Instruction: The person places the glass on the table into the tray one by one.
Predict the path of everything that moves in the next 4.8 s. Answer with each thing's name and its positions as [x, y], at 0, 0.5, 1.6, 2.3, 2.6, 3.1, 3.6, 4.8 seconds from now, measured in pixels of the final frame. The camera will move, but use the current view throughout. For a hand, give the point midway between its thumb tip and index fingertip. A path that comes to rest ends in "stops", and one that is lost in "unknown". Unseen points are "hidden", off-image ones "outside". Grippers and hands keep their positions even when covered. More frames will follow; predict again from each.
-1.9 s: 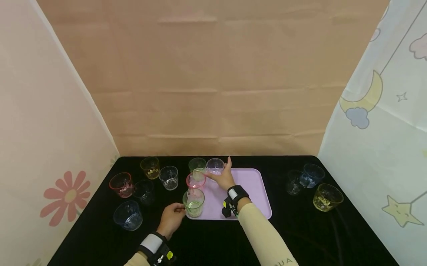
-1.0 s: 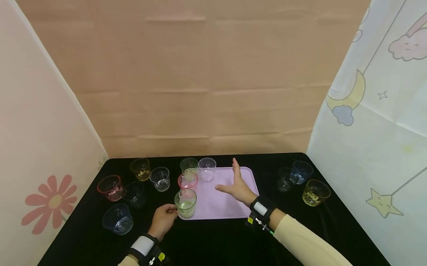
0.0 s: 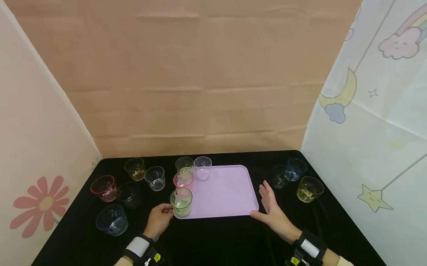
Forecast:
yellow glass: [310, 189] [310, 189] [310, 189] [308, 189] [309, 189] [310, 191] [306, 190] [239, 181]
right hand: [261, 197] [276, 202] [324, 191] [320, 187] [318, 187] [320, 188] [315, 187] [241, 182]

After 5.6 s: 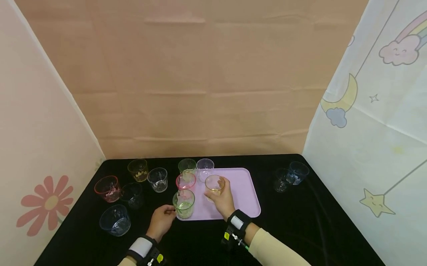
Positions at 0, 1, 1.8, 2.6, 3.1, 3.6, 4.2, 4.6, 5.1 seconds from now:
yellow glass: [215, 186] [208, 183] stops
right hand: [215, 186] [208, 185] [208, 185] [207, 185] [214, 185] [238, 194] [276, 185] [294, 179] [294, 178]

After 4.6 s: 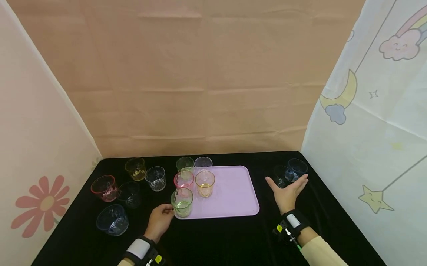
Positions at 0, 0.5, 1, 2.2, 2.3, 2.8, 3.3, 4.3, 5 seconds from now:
smoky gray glass: [280, 177] [280, 177] [281, 175] [275, 174] [272, 174] [245, 187] [225, 199] [210, 201] [207, 201]
right hand: [292, 177] [293, 175] [293, 176] [280, 173] [276, 173] [247, 187] [225, 200] [210, 203] [207, 201]

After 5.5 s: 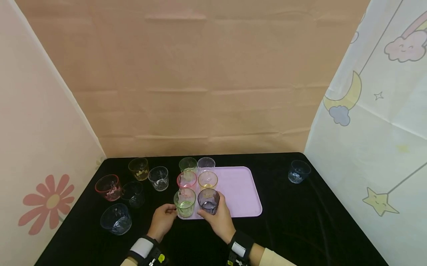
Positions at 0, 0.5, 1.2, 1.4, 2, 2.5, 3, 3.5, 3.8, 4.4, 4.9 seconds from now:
left hand: [178, 213] [178, 213] [178, 213] [178, 213] [178, 213] [178, 213] [176, 212] [160, 214] [135, 230] [103, 232] [107, 219]
right hand: [210, 202] [212, 202] [225, 201] [239, 197] [264, 213] [265, 219] stops

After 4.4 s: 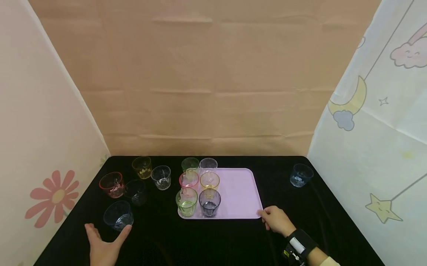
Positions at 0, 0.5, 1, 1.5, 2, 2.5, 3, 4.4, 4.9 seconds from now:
blue glass: [119, 216] [119, 216] [118, 215] [115, 217] [132, 222] [152, 231] [173, 233] [218, 240] [216, 242]
left hand: [105, 228] [110, 216] [117, 212] [119, 214] [138, 220] [160, 230] [182, 234] [218, 237] [214, 239]
right hand: [266, 221] [266, 221] [265, 221] [265, 221] [265, 221] [266, 219] [256, 221] [232, 222] [222, 242]

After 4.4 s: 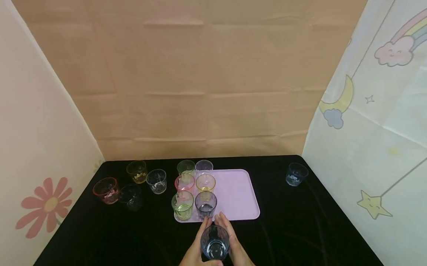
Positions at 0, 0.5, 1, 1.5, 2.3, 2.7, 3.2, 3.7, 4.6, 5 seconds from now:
blue glass: [215, 242] [213, 244] [213, 244] [219, 237] [240, 228] [246, 214] [238, 198] [233, 186] [225, 174] [224, 174]
left hand: [216, 239] [211, 241] [209, 245] unknown
right hand: [229, 223] [219, 244] [217, 244] [223, 239] [243, 230] [248, 217] [242, 201] [236, 189] [229, 177] [228, 176]

